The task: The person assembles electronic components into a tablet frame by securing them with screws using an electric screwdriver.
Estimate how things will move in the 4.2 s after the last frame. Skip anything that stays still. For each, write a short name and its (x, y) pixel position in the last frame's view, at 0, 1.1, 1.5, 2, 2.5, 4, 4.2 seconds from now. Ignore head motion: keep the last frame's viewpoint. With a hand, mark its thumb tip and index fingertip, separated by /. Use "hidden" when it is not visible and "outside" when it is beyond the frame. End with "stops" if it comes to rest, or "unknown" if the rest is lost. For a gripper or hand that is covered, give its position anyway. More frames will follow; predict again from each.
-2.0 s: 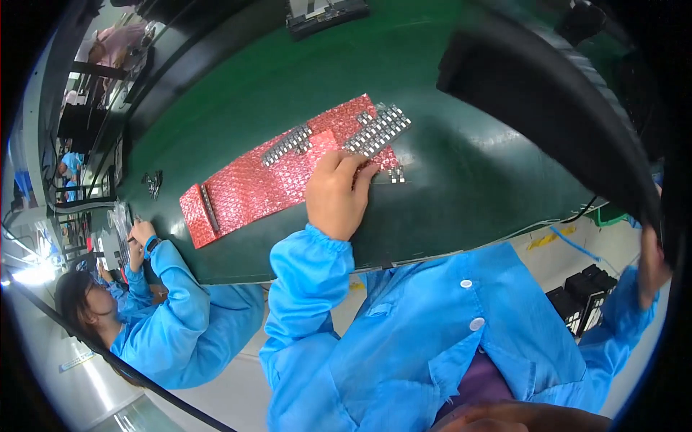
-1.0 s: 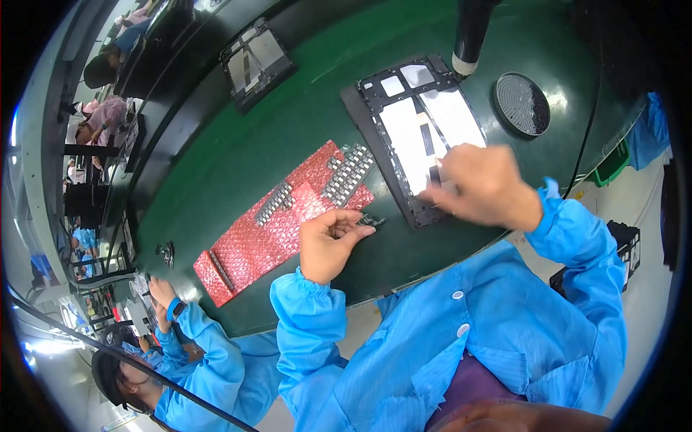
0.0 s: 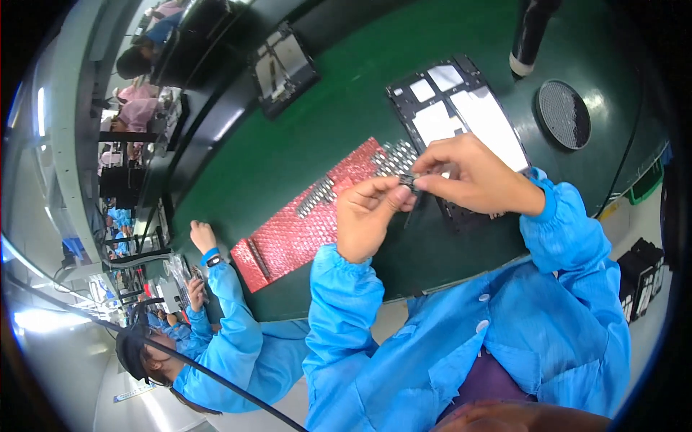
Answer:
black electric screwdriver: (531, 35) (531, 35) (531, 35) (531, 35) (530, 32) (589, 79) (593, 91)
small circuit board with metal connector: (404, 180) (387, 200) (383, 197) (373, 207) hidden (444, 174) (463, 183)
small circuit board with metal connector: (412, 184) (400, 200) (397, 198) hidden hidden hidden hidden
thin black circuit board edge strip: (412, 207) (410, 211) (406, 206) (418, 229) hidden (450, 211) (450, 211)
left hand: (402, 190)/(403, 180) (402, 204)/(401, 204) (399, 198)/(396, 202) (373, 207)/(368, 197) (451, 173)/(451, 165) (396, 182)/(393, 175) (439, 189)/(434, 183)
right hand: (425, 179)/(422, 175) (417, 202)/(427, 209) (410, 199)/(421, 204) (418, 206)/(427, 206) (493, 20)/(500, 11) (554, 54)/(565, 49) (580, 60)/(590, 46)

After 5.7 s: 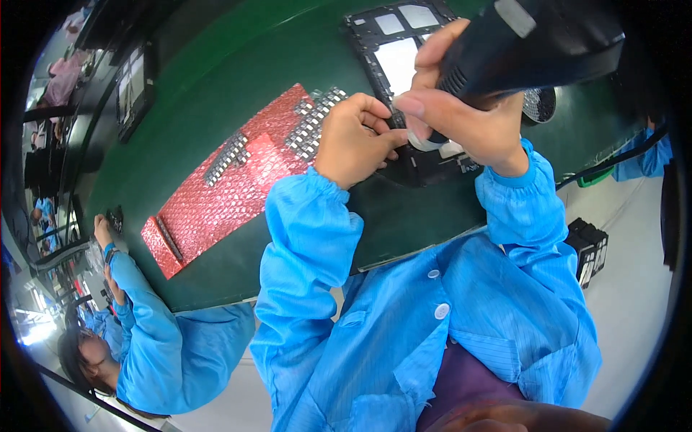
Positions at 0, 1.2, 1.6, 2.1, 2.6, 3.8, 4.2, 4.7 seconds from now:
black electric screwdriver: (508, 59) (596, 69) (570, 54) (578, 59) (543, 50) (531, 87) (409, 111) (383, 81)
small circuit board with metal connector: hidden (293, 121) (293, 119) (299, 118) (353, 125) hidden hidden hidden
left hand: (405, 137)/(387, 119) (295, 125)/(283, 120) (293, 124)/(284, 125) (302, 128)/(291, 118) (355, 129)/(351, 122) (364, 131)/(361, 125) (352, 143)/(351, 135) (357, 144)/(356, 134)
right hand: (404, 103)/(421, 55) (581, 59)/(594, 55) (547, 35)/(558, 34) (553, 38)/(567, 39) (466, 77)/(503, 33) (404, 123)/(427, 76) (380, 151)/(386, 101) (358, 142)/(365, 74)

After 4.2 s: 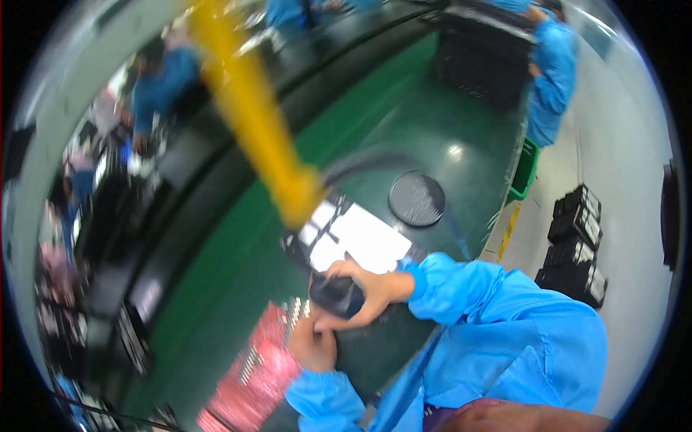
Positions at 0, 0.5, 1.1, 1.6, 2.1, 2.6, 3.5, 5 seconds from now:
black electric screwdriver: (336, 294) (314, 288) (328, 277) (416, 178) (427, 134) (412, 138) (417, 142) (299, 213)
small circuit board with metal connector: hidden hidden hidden hidden (323, 316) (326, 317) (325, 294) (321, 267)
left hand: (325, 318)/(321, 313) (330, 315)/(326, 310) (334, 318)/(331, 315) (319, 322)/(314, 319) (327, 322)/(322, 318) (328, 322)/(323, 318) (316, 289)/(315, 289) (318, 264)/(315, 268)
right hand: (326, 330)/(316, 303) (313, 331)/(299, 293) (309, 312)/(308, 287) (343, 220)/(349, 189) (391, 151)/(399, 135) (380, 155)/(387, 141) (382, 165)/(387, 141) (275, 256)/(270, 230)

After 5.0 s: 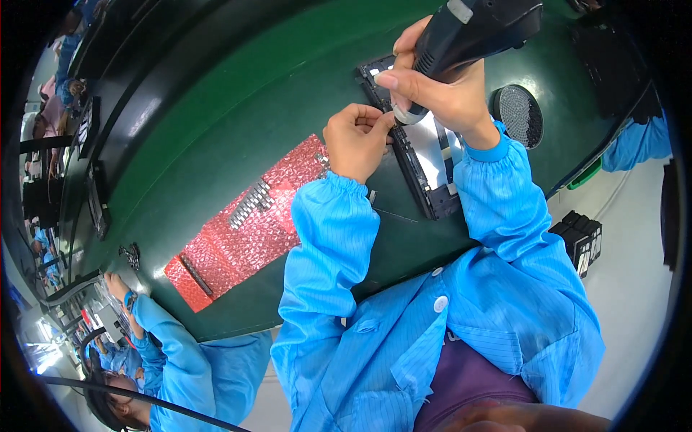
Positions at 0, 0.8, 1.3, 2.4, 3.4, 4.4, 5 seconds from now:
black electric screwdriver: (454, 49) (459, 45) (476, 43) (455, 45) (457, 68) (563, 70) (563, 68)
left hand: (391, 116)/(383, 119) (386, 113)/(383, 120) (399, 135)/(394, 118) (390, 119)/(376, 109) (383, 120)/(376, 109) (369, 94)/(345, 77) (367, 92)/(345, 67)
right hand: (382, 80)/(396, 44) (384, 74)/(398, 43) (402, 68)/(418, 37) (381, 80)/(394, 47) (370, 106)/(376, 60) (528, 57)/(538, 51) (525, 55)/(534, 54)

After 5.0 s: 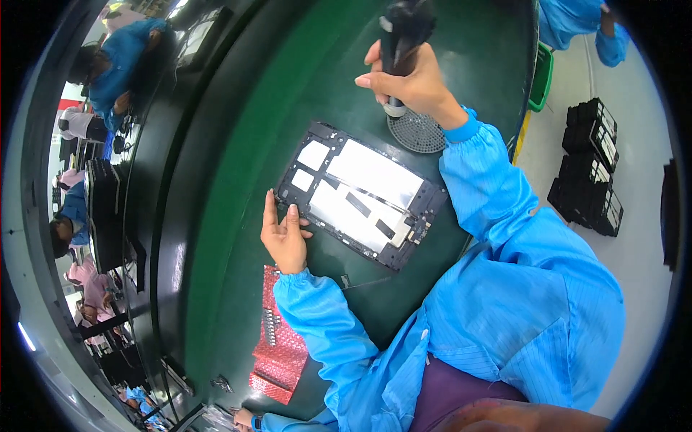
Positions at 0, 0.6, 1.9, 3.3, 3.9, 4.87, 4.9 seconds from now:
black tablet frame with silver panels: (360, 194) (360, 194) (360, 194) (362, 209) (353, 216) (343, 209) (344, 209)
black electric screwdriver: (402, 45) (301, 145) (299, 136) (290, 174) (291, 170) (339, 107) (347, 100)
left hand: (293, 205)/(269, 194) (311, 191)/(290, 178) (336, 206)/(325, 201) (316, 194)/(301, 188) stops
right hand: (360, 80)/(369, 65) (286, 202)/(274, 172) (280, 185)/(271, 159) (284, 227)/(271, 204) (285, 226)/(276, 201) (305, 158)/(300, 123) (312, 147)/(310, 111)

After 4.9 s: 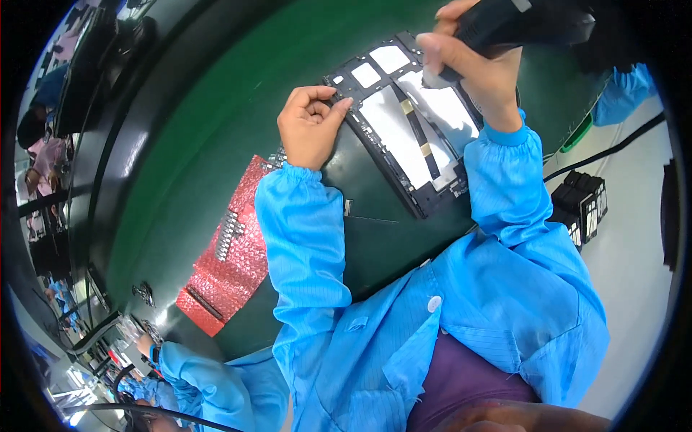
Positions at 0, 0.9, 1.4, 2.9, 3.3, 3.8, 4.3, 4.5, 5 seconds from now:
black tablet frame with silver panels: (409, 124) (397, 21) (243, 20) stops
black electric screwdriver: (497, 28) (521, 51) (470, 45) (466, 20) stops
small circuit board with metal connector: (348, 206) (348, 206) (348, 206) (361, 174) (368, 176) (346, 183) hidden hidden hidden
thin black circuit board edge strip: (373, 218) (373, 218) (373, 218) (362, 141) (372, 145) (374, 162) (635, 201) (622, 156) hidden
left hand: (348, 102)/(334, 94) (368, 118)/(360, 90) (263, 110)/(258, 93) (358, 170)/(352, 163) (372, 178)/(371, 174) (351, 182)/(350, 176) (323, 173)/(326, 161) (326, 175)/(326, 165) (354, 181)/(340, 163)
right hand: (423, 43)/(443, 13) (452, 57)/(465, 39) (415, 67)/(431, 60) (384, 173)/(385, 171) (390, 181)/(400, 178) (383, 191)/(395, 192) (622, 178)/(616, 172) (613, 148)/(605, 148) (549, 189)/(545, 191)

